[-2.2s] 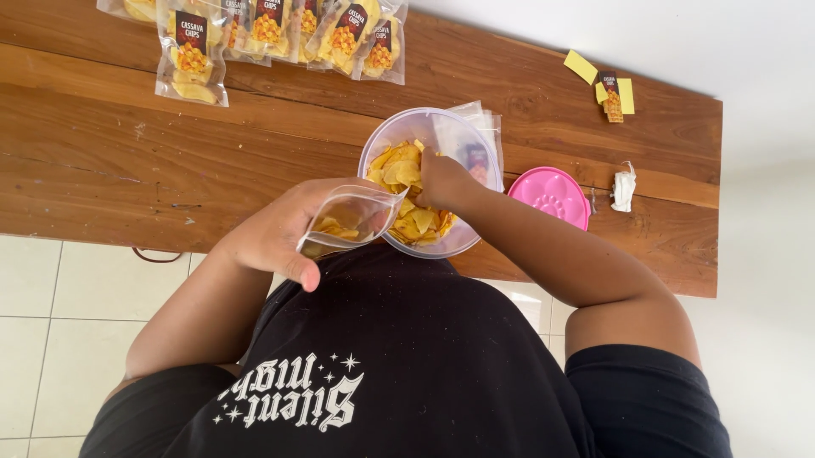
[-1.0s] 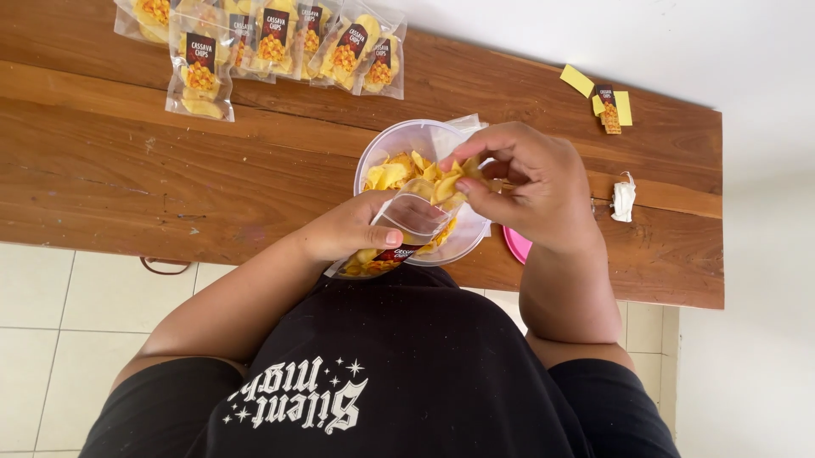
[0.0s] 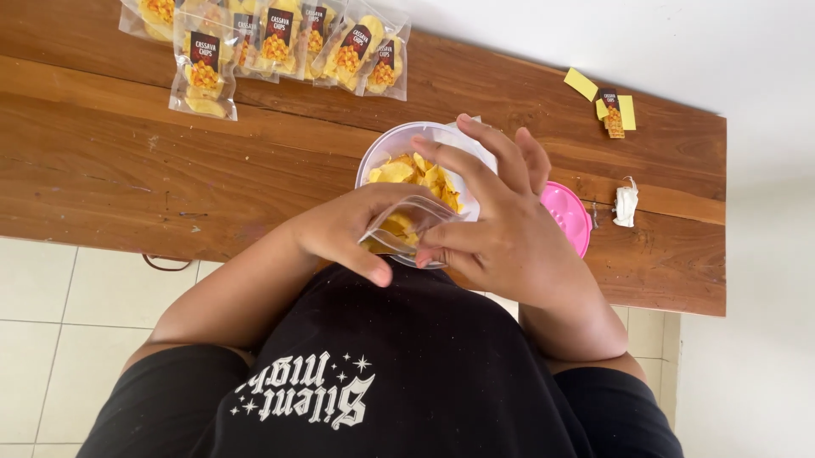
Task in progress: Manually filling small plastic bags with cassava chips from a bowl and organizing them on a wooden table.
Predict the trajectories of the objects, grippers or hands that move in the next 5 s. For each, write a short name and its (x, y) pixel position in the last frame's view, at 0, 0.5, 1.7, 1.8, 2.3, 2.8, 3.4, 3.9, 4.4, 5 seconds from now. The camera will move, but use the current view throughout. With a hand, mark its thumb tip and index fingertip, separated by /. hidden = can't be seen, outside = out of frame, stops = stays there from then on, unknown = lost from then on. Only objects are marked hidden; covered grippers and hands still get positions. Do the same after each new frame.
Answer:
clear zip bag with cassava chips label: (407, 232) (362, 227) (362, 229) (360, 229) (359, 228) (391, 226) (388, 228) (372, 224) (313, 224) (262, 204)
translucent plastic bowl of chips: (427, 195) (427, 195) (427, 195) (427, 195) (428, 193) (455, 206) (457, 206) (442, 201) (404, 189) (405, 191)
left hand: (392, 280)/(447, 229) (347, 271)/(406, 211) (360, 244)/(410, 199) (358, 246)/(405, 199) (379, 251)/(411, 199) (401, 252)/(417, 211) (394, 264)/(410, 224) (380, 260)/(399, 213) (321, 251)/(346, 198) (242, 240)/(307, 159)
right hand: (407, 247)/(429, 252) (398, 225)/(373, 187) (394, 192)/(381, 188) (389, 205)/(373, 191) (400, 237)/(380, 207) (449, 222)/(431, 217) (419, 249)/(411, 220) (405, 239)/(397, 218) (380, 232)/(371, 219) (382, 240)/(376, 235)

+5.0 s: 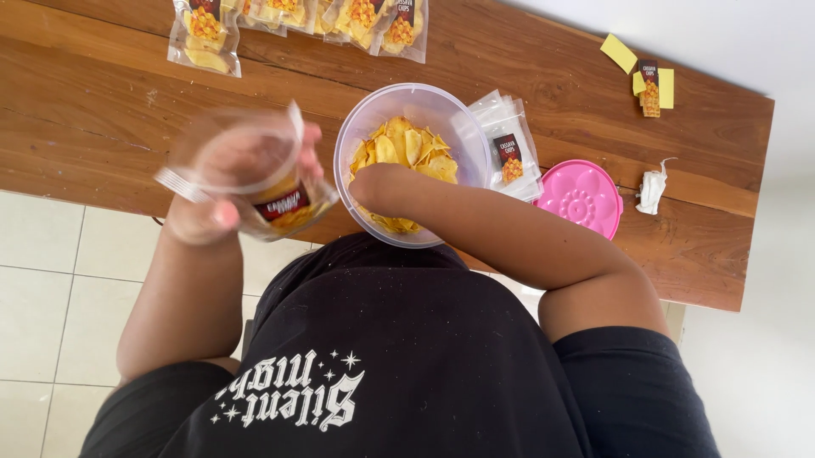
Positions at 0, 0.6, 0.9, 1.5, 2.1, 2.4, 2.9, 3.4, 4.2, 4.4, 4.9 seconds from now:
clear zip bag with cassava chips label: (255, 178) (361, 132) (406, 158) (389, 144) (395, 142) (396, 147) stops
handful of yellow cassava chips: hidden (442, 158) (419, 149) hidden hidden hidden hidden hidden hidden hidden hidden
handful of yellow cassava chips: hidden hidden hidden hidden hidden (469, 146) (437, 138) (421, 143) (431, 142) (425, 144) (399, 153)
left hand: (232, 218)/(306, 129) (394, 160)/(369, 100) (418, 192)/(400, 126) (409, 166)/(380, 109) (410, 168)/(388, 112) (411, 175)/(391, 117) (412, 182)/(392, 122) (413, 183)/(393, 123) (413, 183)/(393, 122) (413, 183)/(393, 122) (410, 176)/(390, 120)
right hand: (388, 215)/(382, 209) (429, 174)/(431, 155) (417, 158)/(417, 123) (411, 230)/(402, 196) (402, 200)/(407, 183) (475, 156)/(478, 129) (441, 143)/(450, 115) (425, 144)/(432, 127) (428, 145)/(434, 118) (429, 144)/(438, 121) (465, 136)/(472, 126)

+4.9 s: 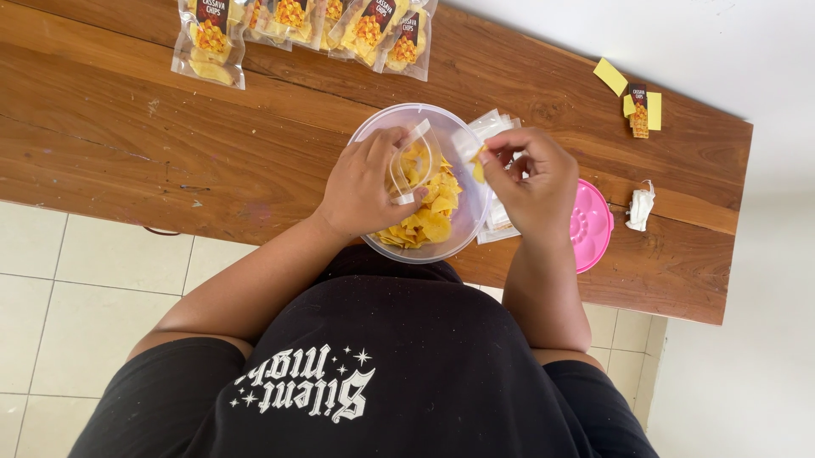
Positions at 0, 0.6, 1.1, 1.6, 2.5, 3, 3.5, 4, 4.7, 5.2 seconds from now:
right hand: (481, 154)/(489, 145) (424, 211)/(416, 185) (439, 189)/(443, 184) (463, 176)/(465, 171) (430, 212)/(420, 205) (425, 190)/(424, 187) (435, 191)/(431, 195) (422, 203)/(428, 192) (406, 192)/(407, 175) (443, 187)/(436, 161)

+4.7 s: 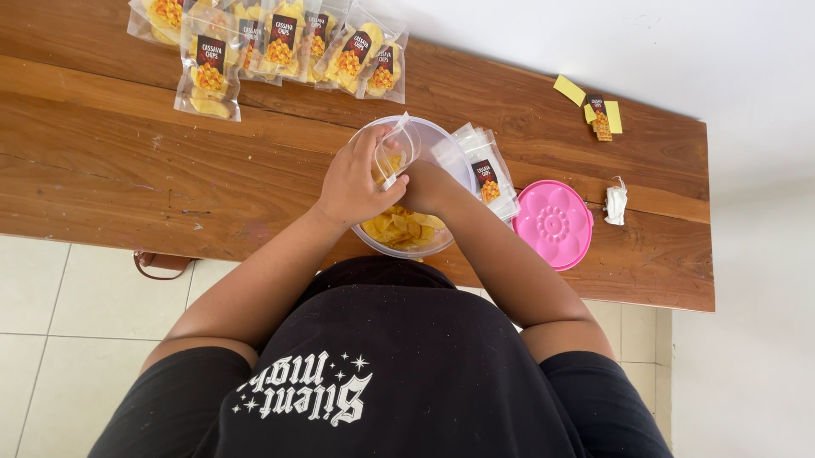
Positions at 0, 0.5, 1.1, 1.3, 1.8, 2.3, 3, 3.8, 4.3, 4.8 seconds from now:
clear zip bag with cassava chips label: (393, 154) (391, 158) (394, 159) (399, 162) (411, 176) (410, 182) (403, 192) (397, 178) (392, 168) (383, 155)
handful of yellow cassava chips: hidden hidden (445, 151) (454, 153) (423, 169) (408, 184) hidden hidden hidden hidden
left hand: (405, 180)/(392, 132) (402, 187)/(391, 135) (403, 190)/(395, 137) (410, 191)/(399, 138) (418, 203)/(410, 144) (415, 209)/(418, 157) (408, 209)/(424, 163) (404, 203)/(416, 150) (391, 194)/(395, 145) (388, 187)/(384, 138)
right hand: (391, 198)/(392, 185) (424, 188)/(416, 166) (465, 161)/(456, 133) (478, 160)/(469, 132) (438, 172)/(438, 155) (419, 194)/(415, 188) (415, 193)/(414, 189) (409, 172)/(405, 170) (383, 240)/(401, 194) (395, 211)/(399, 186)

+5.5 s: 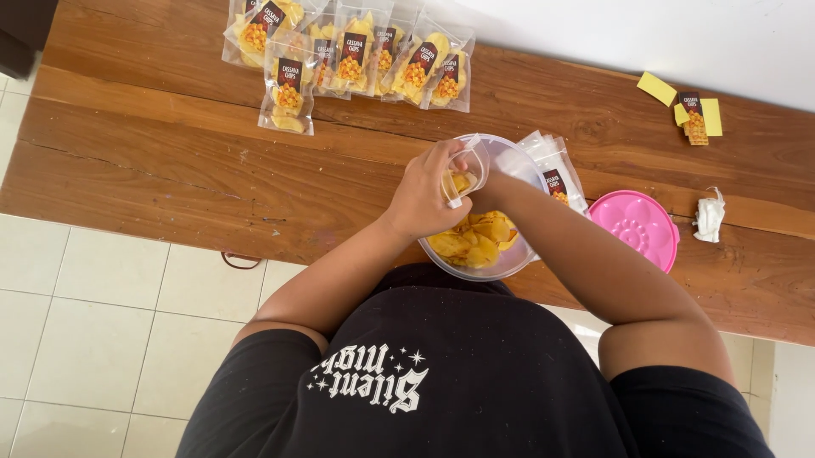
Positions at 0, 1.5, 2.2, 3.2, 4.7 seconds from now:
pinch of yellow cassava chips: hidden (494, 203) (478, 177) hidden hidden
left hand: (460, 201)/(465, 151) (477, 213)/(460, 148) (476, 217)/(461, 156) (465, 208)/(460, 149) (464, 208)/(461, 146)
right hand: (475, 210)/(465, 208) (477, 215)/(473, 205) (488, 177)/(491, 170) (457, 222)/(461, 209) (452, 208)/(453, 192)

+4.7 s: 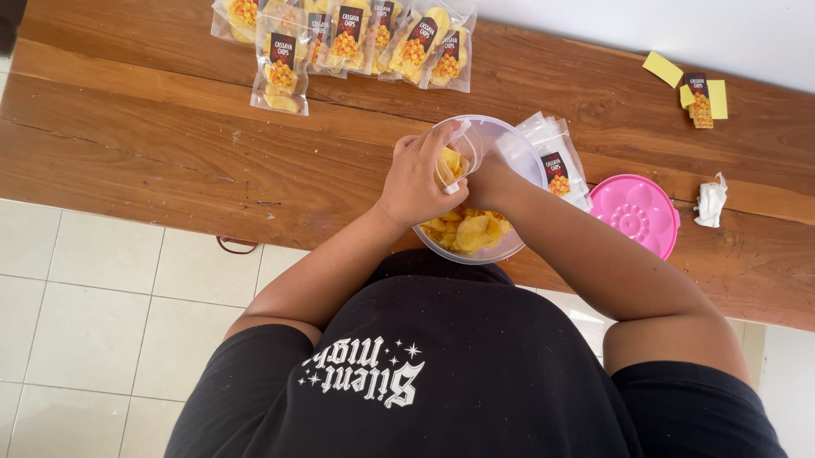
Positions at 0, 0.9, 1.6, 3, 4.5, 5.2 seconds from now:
clear zip bag with cassava chips label: (457, 156) (452, 160) (454, 163) (482, 163) (478, 189) (477, 194)
pinch of yellow cassava chips: hidden (500, 170) (483, 151) (484, 159) hidden hidden
left hand: (462, 188)/(460, 124) (460, 188)/(458, 125) (464, 192)/(461, 130) (507, 172)/(499, 143) (489, 215)/(494, 162) (483, 211)/(493, 171)
right hand: (450, 190)/(451, 173) (492, 185)/(491, 169) (477, 158)/(480, 139) (466, 200)/(491, 134) (473, 261)/(474, 202) (469, 237)/(487, 193)

